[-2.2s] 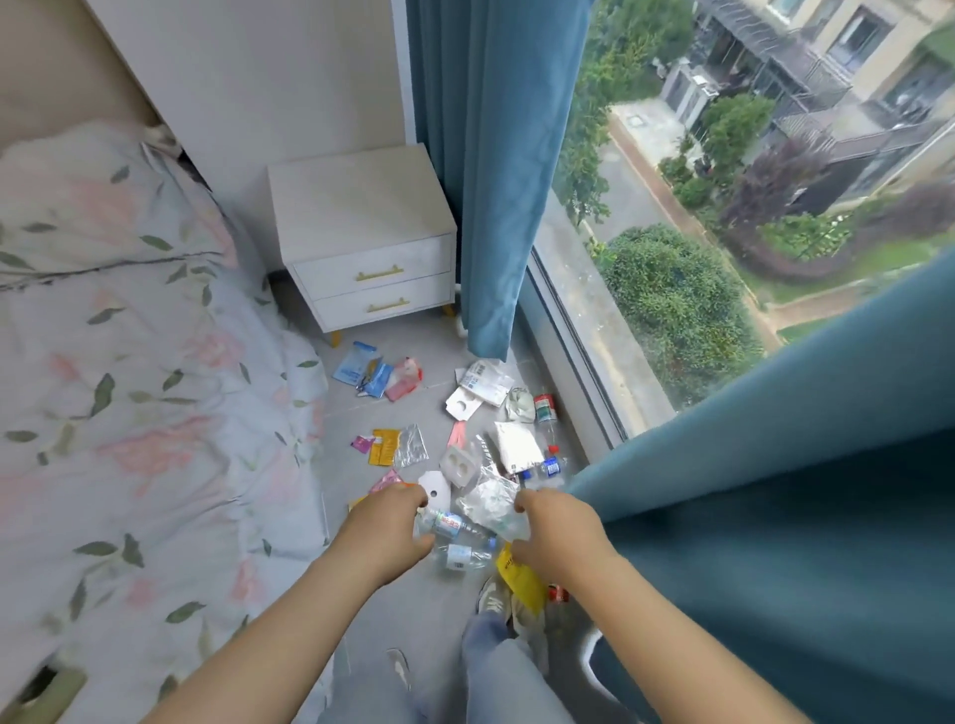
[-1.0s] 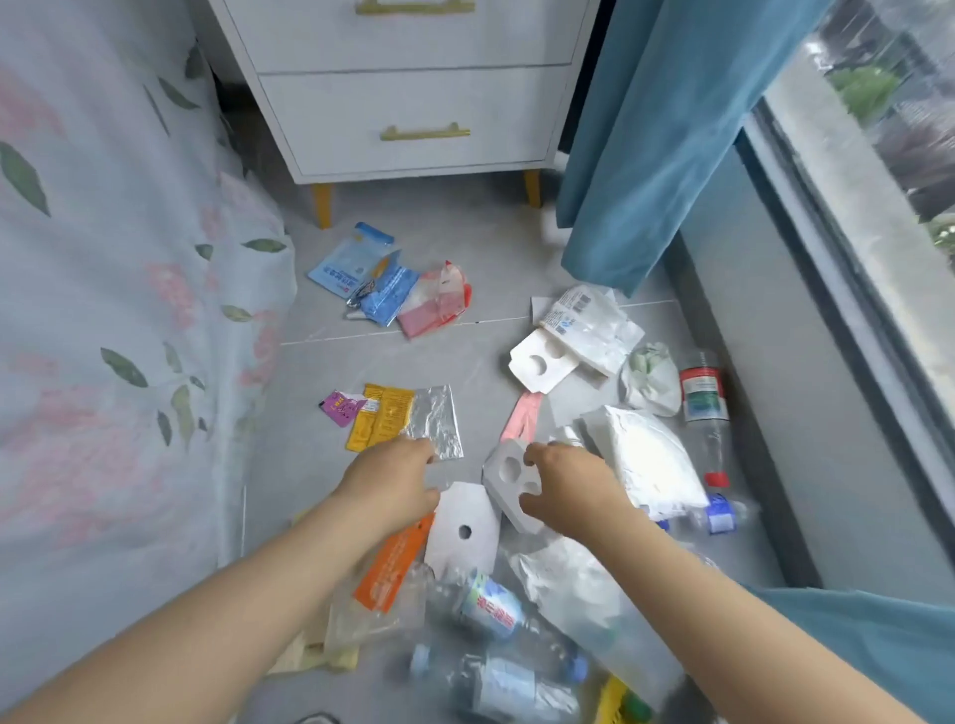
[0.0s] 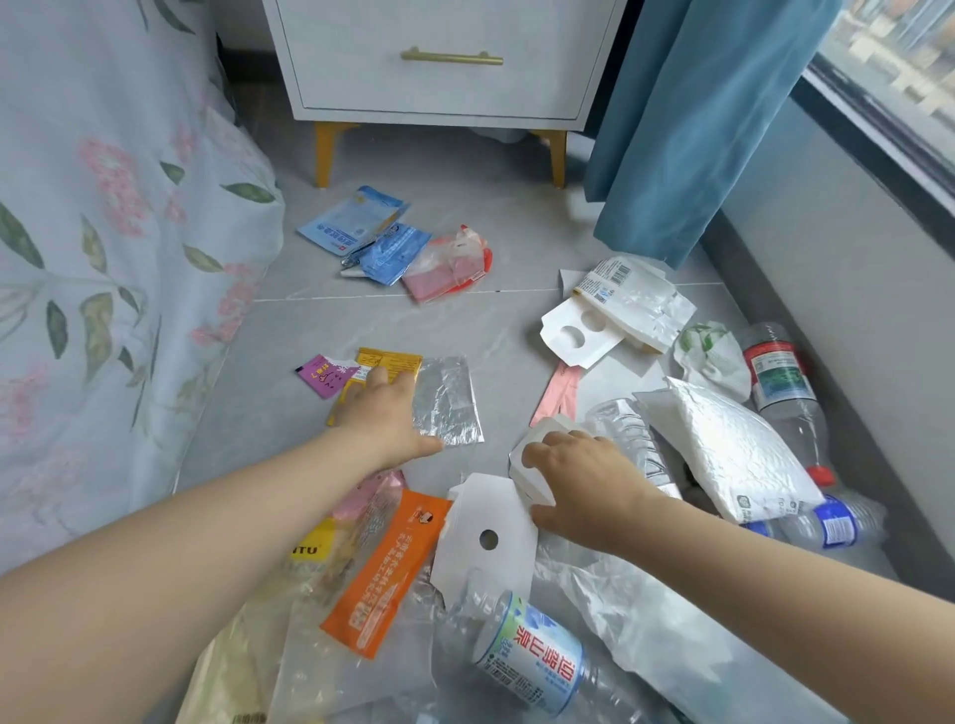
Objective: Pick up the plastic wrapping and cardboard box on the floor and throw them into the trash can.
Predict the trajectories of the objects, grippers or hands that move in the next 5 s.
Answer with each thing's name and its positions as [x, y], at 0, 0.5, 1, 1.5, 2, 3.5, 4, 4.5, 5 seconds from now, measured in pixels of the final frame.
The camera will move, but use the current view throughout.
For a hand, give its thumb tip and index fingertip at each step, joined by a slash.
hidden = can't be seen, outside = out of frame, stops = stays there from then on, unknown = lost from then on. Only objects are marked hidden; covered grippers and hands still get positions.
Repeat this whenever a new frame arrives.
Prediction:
clear plastic wrapping with yellow packet: [433, 397] [444, 405] [467, 463] [458, 471] [451, 475] [392, 478] [394, 479] [394, 479] [400, 469]
white cardboard packaging with round holes: [537, 457] [558, 466] [559, 469] [545, 478] [537, 481] [468, 533] [471, 531] [476, 532] [501, 486]
left hand: [444, 446]/[404, 386] [478, 433]/[420, 359] [490, 483]/[445, 406] [474, 490]/[431, 421] [469, 500]/[425, 423] [380, 483]/[368, 426] [380, 482]/[366, 427] [377, 478]/[369, 427] [379, 458]/[379, 412]
right hand: [528, 498]/[526, 456] [569, 484]/[594, 416] [564, 506]/[624, 398] [548, 507]/[593, 454] [550, 524]/[581, 454] [461, 575]/[503, 496] [467, 568]/[502, 488] [475, 565]/[509, 513] [507, 515]/[532, 478]

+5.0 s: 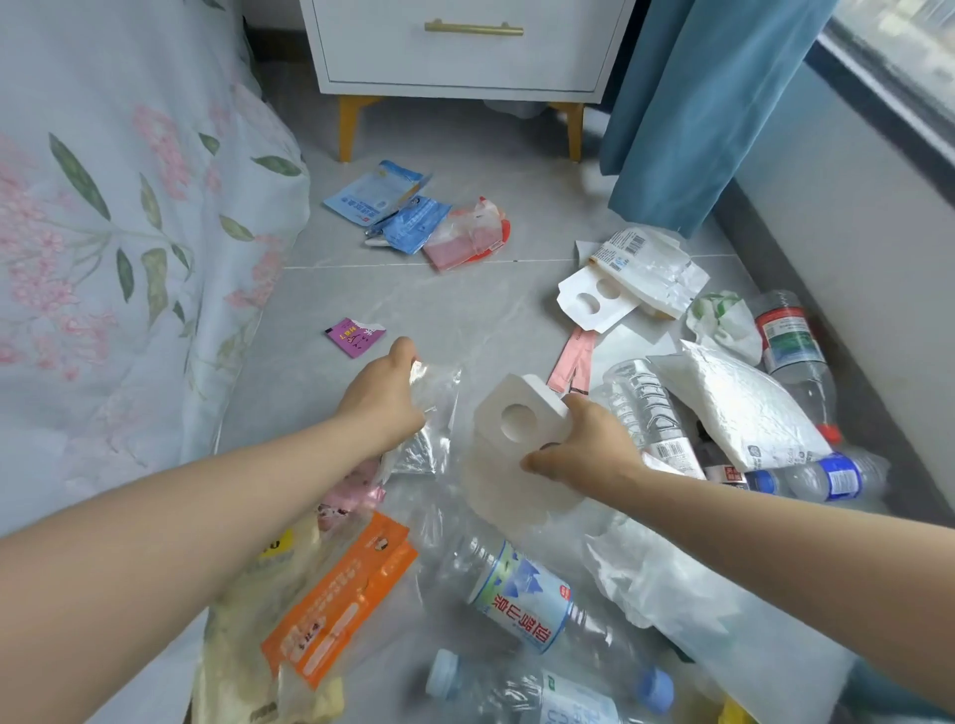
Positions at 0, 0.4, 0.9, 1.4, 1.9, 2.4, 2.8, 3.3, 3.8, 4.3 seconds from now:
clear plastic wrapping with yellow packet: [427, 418] [428, 333] outside hidden hidden hidden hidden hidden hidden hidden
white cardboard packaging with round holes: [519, 440] [624, 315] outside hidden hidden hidden hidden hidden hidden hidden
left hand: [407, 407]/[407, 365] [419, 324]/[396, 265] outside unknown
right hand: [528, 458]/[551, 425] [635, 330]/[663, 299] outside unknown

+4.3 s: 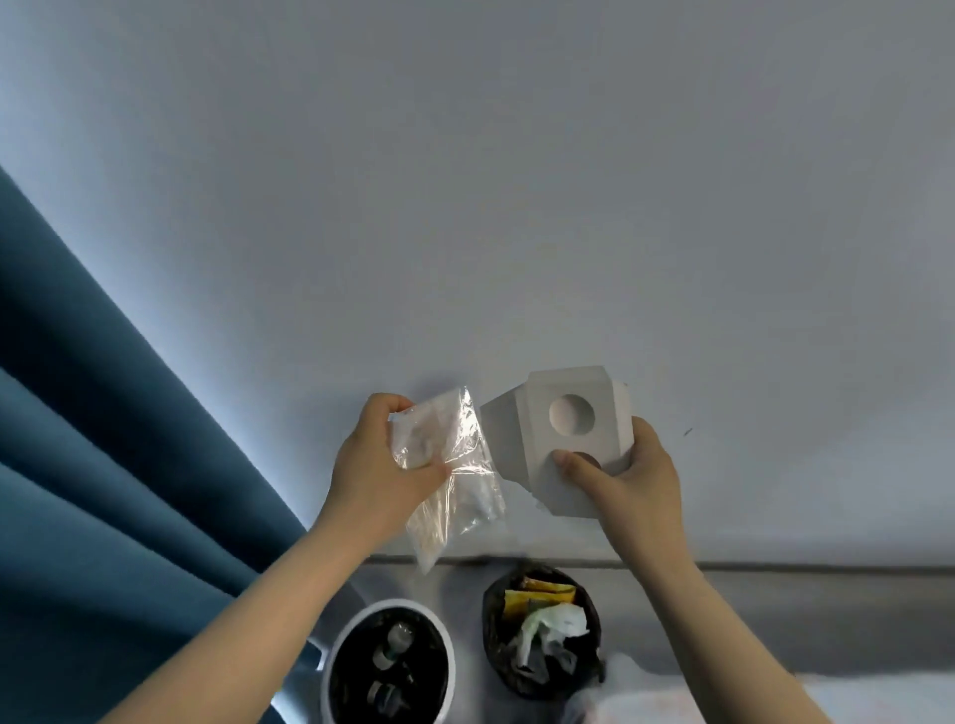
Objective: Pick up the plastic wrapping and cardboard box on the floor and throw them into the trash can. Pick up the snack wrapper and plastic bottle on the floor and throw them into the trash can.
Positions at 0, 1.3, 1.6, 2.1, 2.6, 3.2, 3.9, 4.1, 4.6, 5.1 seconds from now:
clear plastic wrapping with yellow packet: [448, 470] [524, 613] [519, 617] [514, 629] [519, 624] [513, 634] [513, 634] [513, 634] hidden hidden
white cardboard packaging with round holes: [564, 437] [591, 607] [571, 615] [553, 631] [542, 633] [548, 622] [548, 622] [548, 622] [548, 622] hidden
left hand: [451, 457]/[414, 406] [518, 604]/[521, 580] [516, 612]/[515, 591] [516, 616]/[511, 594] [525, 616]/[522, 594] [530, 606]/[532, 590] [547, 554]/[550, 522] [542, 533]/[544, 494] [565, 464]/[556, 406] [374, 546]/[331, 444]
right hand: [561, 451]/[593, 427] [598, 611]/[604, 609] [580, 624]/[583, 620] [569, 639]/[569, 637] [563, 648]/[570, 648] [577, 633]/[581, 625] [604, 565]/[602, 538] [618, 548]/[613, 508] [636, 440]/[613, 383] [462, 488]/[410, 394]

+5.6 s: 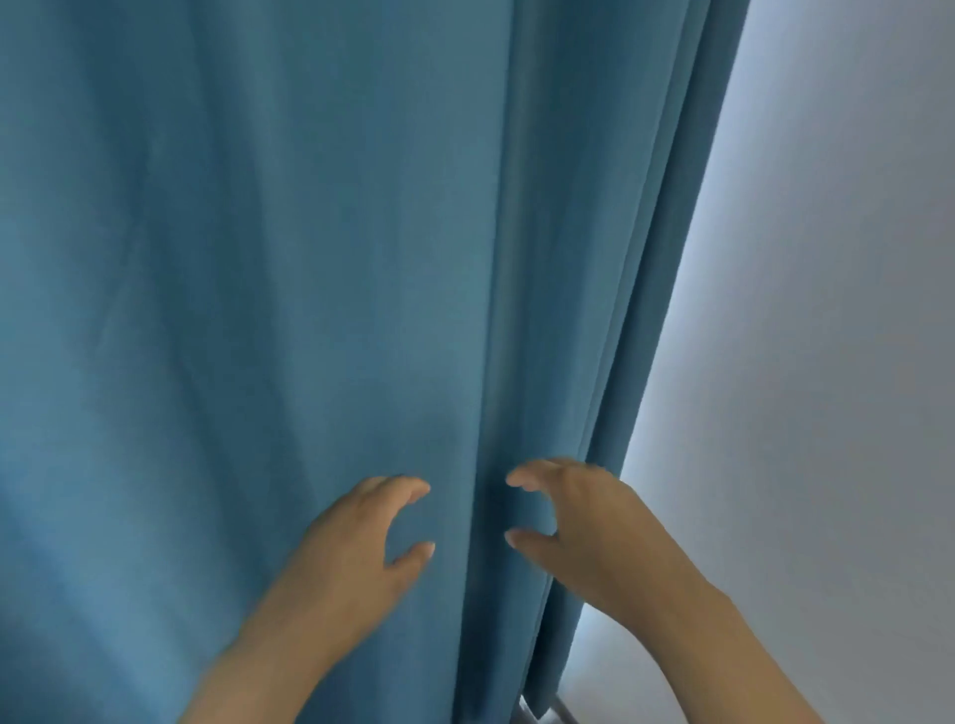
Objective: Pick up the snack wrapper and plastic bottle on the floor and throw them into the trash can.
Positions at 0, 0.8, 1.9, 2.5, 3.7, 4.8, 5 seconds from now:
left hand: [435, 530]/[437, 474] outside unknown
right hand: [503, 514]/[496, 456] [11, 616]/outside unknown

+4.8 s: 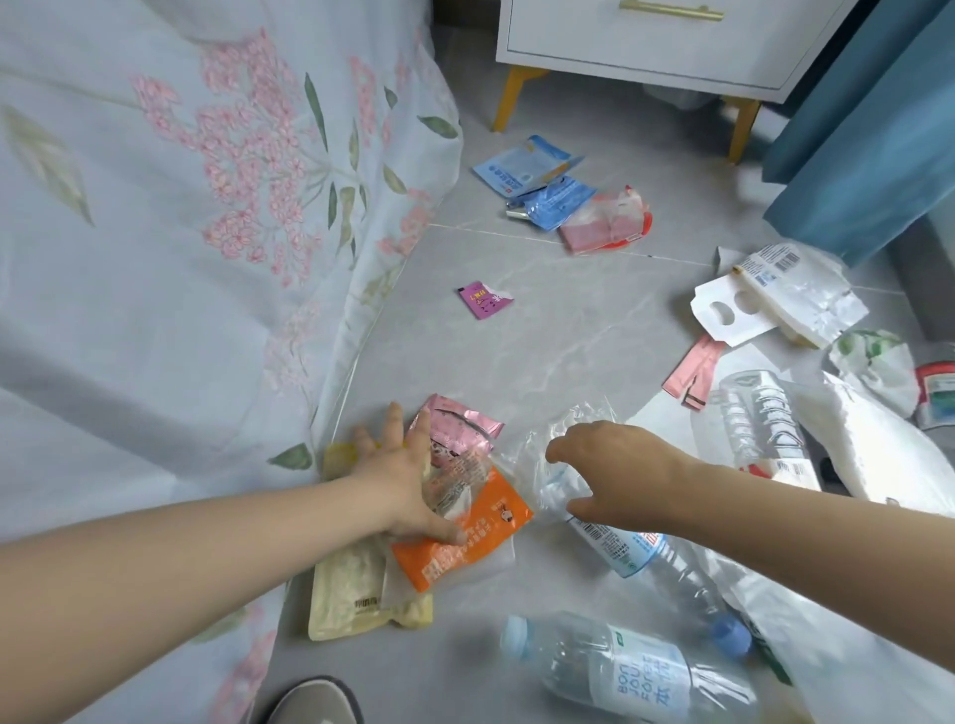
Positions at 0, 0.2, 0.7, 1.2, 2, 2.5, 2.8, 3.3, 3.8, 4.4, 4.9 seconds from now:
orange and yellow snack wrappers: [425, 530] [430, 525] [435, 520] [438, 525] [441, 525] [444, 521] [461, 514] [499, 378] hidden hidden hidden
clear plastic bottle with blue cap and colorful label: [639, 552] [639, 552] [669, 532] [682, 529] [677, 517] [674, 522] [673, 503] [711, 398] outside hidden hidden
left hand: [468, 538]/[425, 405] [472, 541]/[461, 406] [469, 540]/[474, 431] [467, 529]/[461, 446] [455, 527]/[454, 472] [454, 495]/[458, 484] [475, 487]/[471, 477] [497, 364]/[482, 346] outside unknown
right hand: [561, 490]/[543, 447] [571, 521]/[551, 449] [630, 488]/[631, 434] [627, 479]/[616, 400] [619, 491]/[623, 391] [628, 503]/[654, 398] [633, 482]/[651, 393] [671, 351]/[723, 256] unknown

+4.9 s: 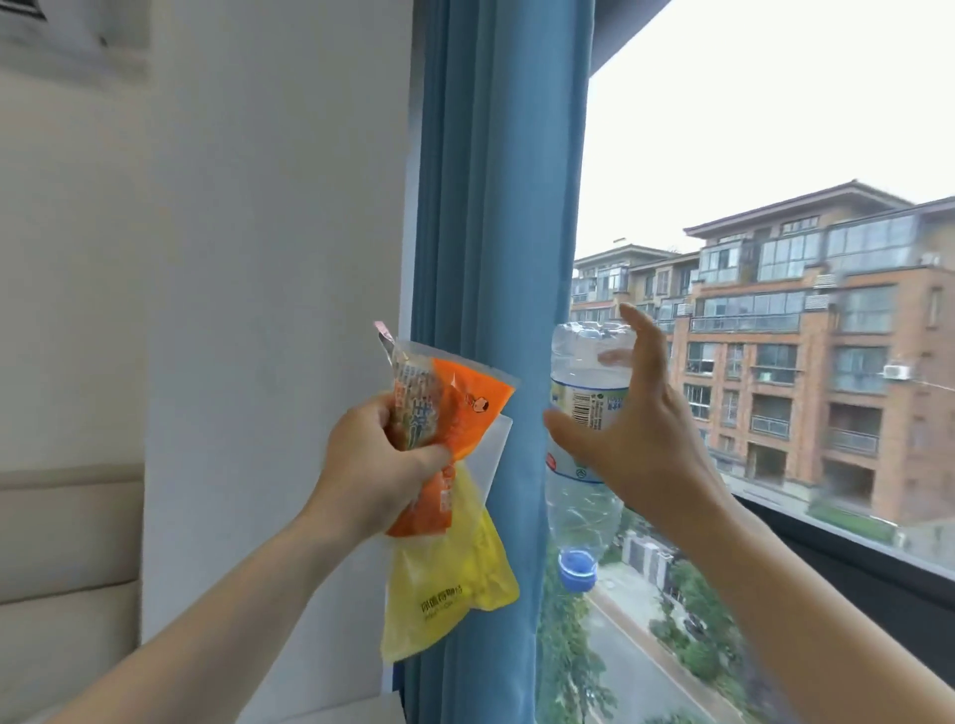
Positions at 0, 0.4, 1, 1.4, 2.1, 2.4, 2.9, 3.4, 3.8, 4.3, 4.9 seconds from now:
orange and yellow snack wrappers: [443, 493] [491, 429] [654, 455] hidden hidden hidden hidden hidden hidden hidden hidden
clear plastic bottle with blue cap and colorful label: [588, 448] [635, 407] outside hidden hidden hidden hidden hidden hidden hidden hidden
left hand: [457, 442]/[441, 423] [505, 389]/[495, 363] [686, 375]/[668, 342] unknown
right hand: [546, 414]/[617, 304] [589, 345]/[707, 218] [806, 264]/outside unknown

